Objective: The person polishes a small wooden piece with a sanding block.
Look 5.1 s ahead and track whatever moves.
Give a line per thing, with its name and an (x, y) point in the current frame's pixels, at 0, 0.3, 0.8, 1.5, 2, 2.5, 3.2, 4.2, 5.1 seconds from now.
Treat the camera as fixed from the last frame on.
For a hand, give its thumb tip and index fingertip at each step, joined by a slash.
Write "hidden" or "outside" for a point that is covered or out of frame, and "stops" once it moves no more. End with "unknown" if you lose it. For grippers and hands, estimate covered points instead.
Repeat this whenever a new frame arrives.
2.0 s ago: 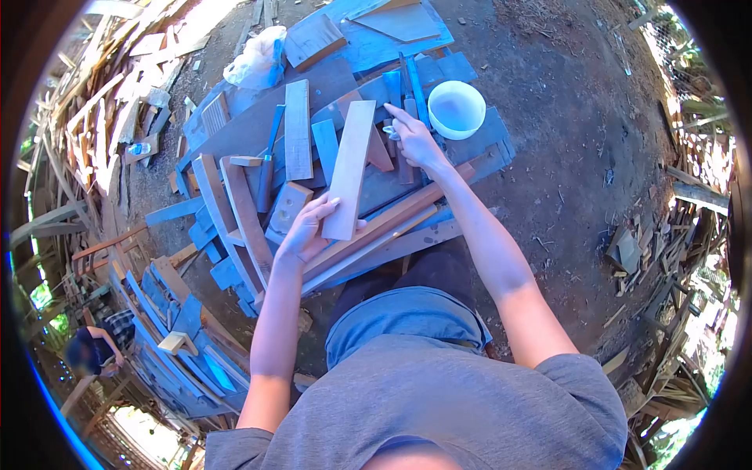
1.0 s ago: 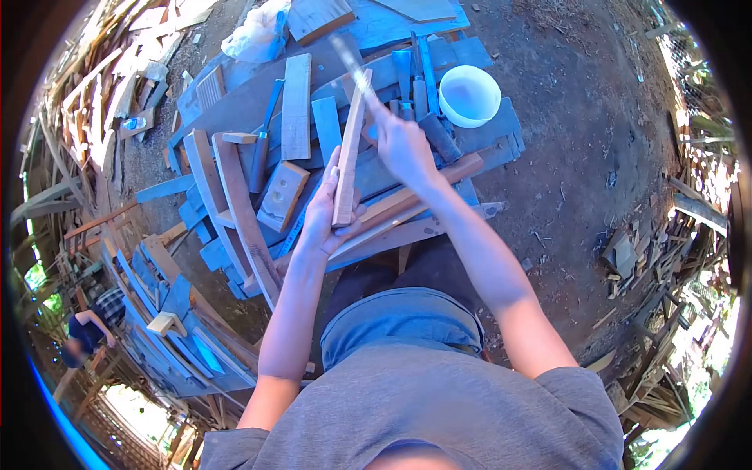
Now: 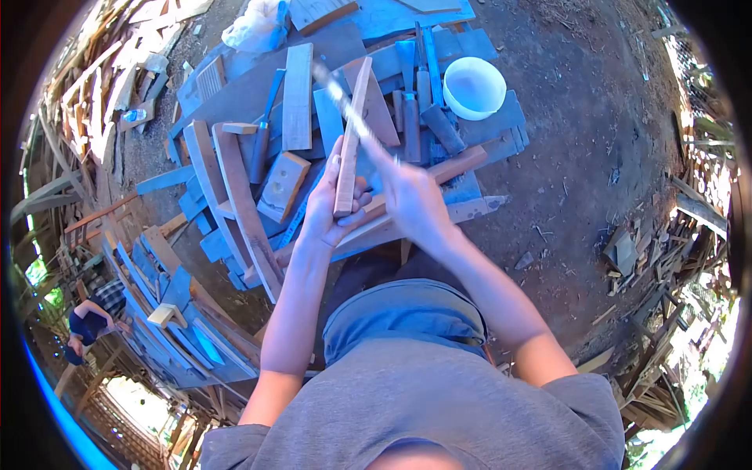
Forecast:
long flat metal file: (354, 116) (348, 117) (374, 64) (365, 60) (357, 88) (346, 131) (348, 110) (371, 64) (379, 38)
left hand: (333, 160)/(345, 144) (334, 162)/(342, 145) (331, 162)/(343, 141) (330, 161)/(342, 142) (335, 164)/(340, 138) (327, 160)/(340, 143) (325, 162)/(338, 143) (329, 162)/(341, 141) (318, 166)/(331, 147)
right hand: (386, 164)/(375, 127) (384, 176)/(367, 138) (386, 104)/(377, 76) (382, 96)/(374, 68) (376, 132)/(366, 101) (380, 194)/(364, 151) (373, 158)/(359, 125) (384, 106)/(375, 77) (384, 64)/(387, 50)

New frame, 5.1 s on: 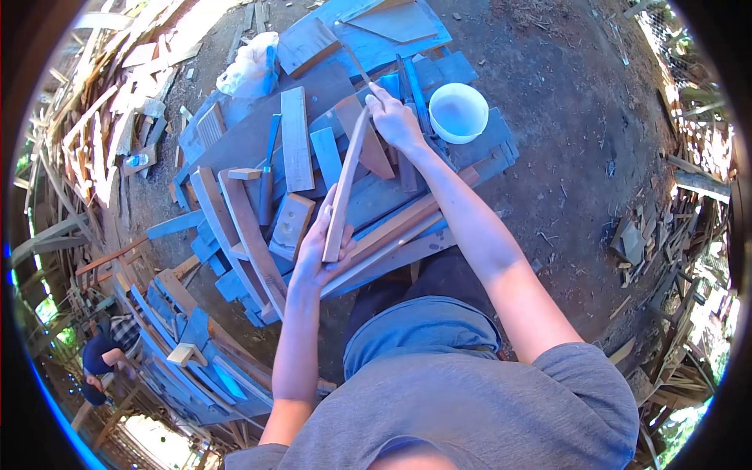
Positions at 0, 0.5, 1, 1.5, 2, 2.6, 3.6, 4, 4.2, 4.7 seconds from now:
small curved wooden slat: (345, 186) (302, 187) (354, 186) (350, 188) (332, 188) (331, 186) (330, 191) stops
long flat metal file: (364, 76) (388, 178) (356, 158) (331, 186) (318, 174) (319, 188) (330, 148) (329, 156) (337, 120) (339, 135)
left hand: (322, 206)/(332, 187) (295, 198)/(316, 170) (340, 189)/(359, 178) (333, 194)/(342, 174) (316, 197)/(329, 184) (314, 193)/(326, 173) stops
right hand: (372, 102)/(373, 87) (381, 210)/(389, 178) (397, 202)/(392, 166) (373, 237)/(351, 203) (356, 218)/(335, 184) (355, 228)/(335, 194) (360, 189)/(344, 162) (363, 195)/(344, 166) (361, 153)/(347, 131) (366, 173)/(353, 150)

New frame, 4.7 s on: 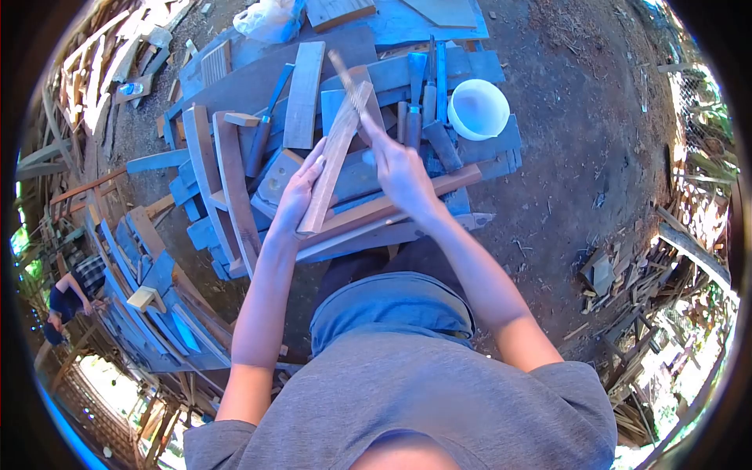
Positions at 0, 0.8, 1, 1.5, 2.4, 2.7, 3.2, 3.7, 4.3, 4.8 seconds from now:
small curved wooden slat: (334, 157) (332, 155) (334, 156) (333, 156) (331, 157) (326, 155) (317, 168) (315, 165) (330, 168) (323, 158)
long flat metal file: (356, 100) (360, 84) (351, 114) (369, 80) (335, 132) (375, 87) (333, 126) (347, 118) (356, 84) (337, 100)
left hand: (316, 160)/(327, 140) (316, 159)/(327, 139) (317, 158)/(326, 141) (317, 159)/(323, 140) (315, 159)/(326, 139) (304, 161)/(334, 153) (288, 165)/(331, 169) (291, 160)/(328, 171) (313, 172)/(326, 155) (308, 165)/(326, 150)
right hand: (375, 146)/(366, 119) (371, 130)/(364, 102) (367, 161)/(357, 131) (376, 116)/(371, 92) (355, 182)/(343, 145) (385, 109)/(380, 88) (355, 165)/(343, 138) (361, 162)/(355, 135) (383, 116)/(378, 90) (356, 135)/(344, 104)

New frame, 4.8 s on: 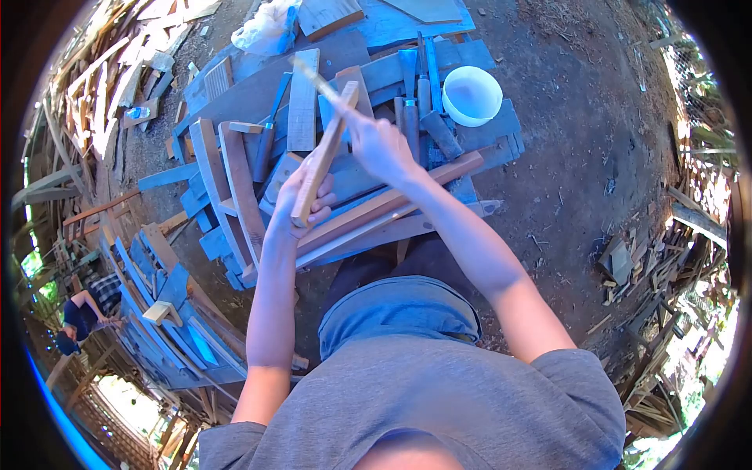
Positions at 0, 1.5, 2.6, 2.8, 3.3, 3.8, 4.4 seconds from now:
long flat metal file: (333, 98) (351, 99) (339, 116) (356, 79) (343, 105) (357, 78) (336, 100)
right hand: (353, 129)/(339, 101) (368, 132)/(356, 108) (360, 144)/(350, 118) (368, 109)/(361, 89) (367, 139)/(356, 116) (376, 119)/(368, 94) (361, 138)/(348, 109)

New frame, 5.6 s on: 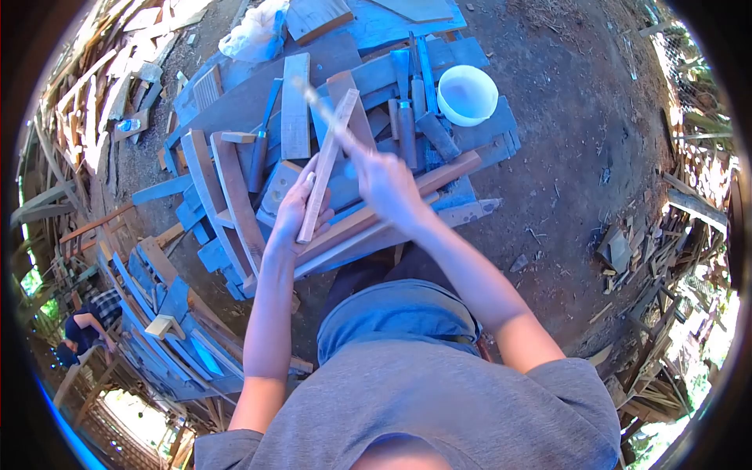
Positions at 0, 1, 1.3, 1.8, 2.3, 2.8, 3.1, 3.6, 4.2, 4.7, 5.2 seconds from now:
small curved wooden slat: (325, 164) (312, 166) (328, 168) (332, 173) (329, 170) (331, 171) (332, 170) (341, 172) (335, 169) (337, 172) (329, 172)
long flat metal file: (331, 121) (311, 136) (347, 75) (348, 88) (328, 124) (334, 131) (334, 125) (352, 84) (341, 117) (350, 99) (341, 98)
left hand: (309, 178)/(321, 158) (288, 167)/(325, 174) (304, 179)/(327, 191) (320, 184)/(335, 186) (314, 180)/(331, 174) (318, 181)/(329, 166) (320, 178)/(334, 168) (327, 185)/(335, 168) (322, 179)/(332, 164) (324, 184)/(330, 167) (311, 184)/(336, 185)
right hand: (358, 160)/(342, 131) (341, 178)/(327, 155) (369, 109)/(360, 89) (362, 131)/(350, 100) (352, 163)/(339, 135) (358, 155)/(342, 130) (359, 159)/(343, 133) (369, 115)/(361, 94) (364, 144)/(352, 122) (369, 132)/(356, 106) (357, 125)/(348, 100)

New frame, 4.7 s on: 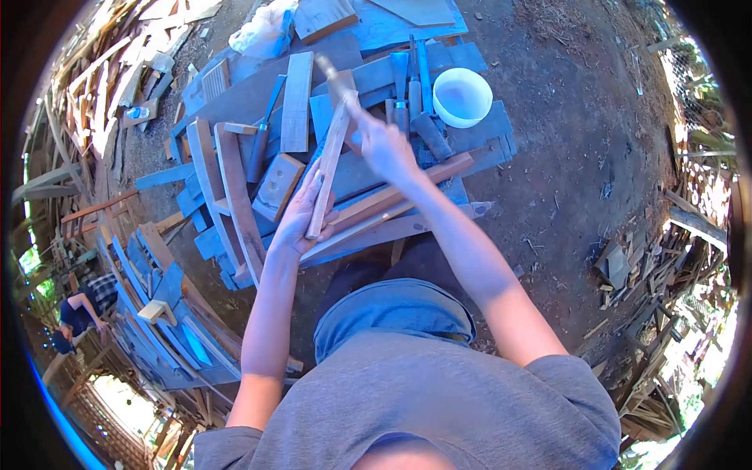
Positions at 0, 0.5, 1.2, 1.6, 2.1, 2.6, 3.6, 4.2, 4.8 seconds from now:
long flat metal file: (347, 96) (337, 95) (329, 88) (343, 85) (337, 76) (341, 92) (347, 85) (344, 93) (357, 77)
left hand: (315, 175)/(323, 160) (303, 174)/(327, 178) (323, 184)/(315, 155) (324, 188)/(317, 159) (317, 175)/(314, 160) (308, 167)/(317, 156) (309, 166)/(317, 156) (306, 168)/(313, 156) (284, 163)/(328, 168)
right hand: (363, 128)/(352, 103) (351, 121)/(345, 97) (345, 114)/(332, 88) (355, 113)/(346, 89) (359, 111)/(351, 84) (359, 122)/(351, 92) (361, 116)/(354, 95) (359, 125)/(349, 99) (370, 93)/(359, 80)

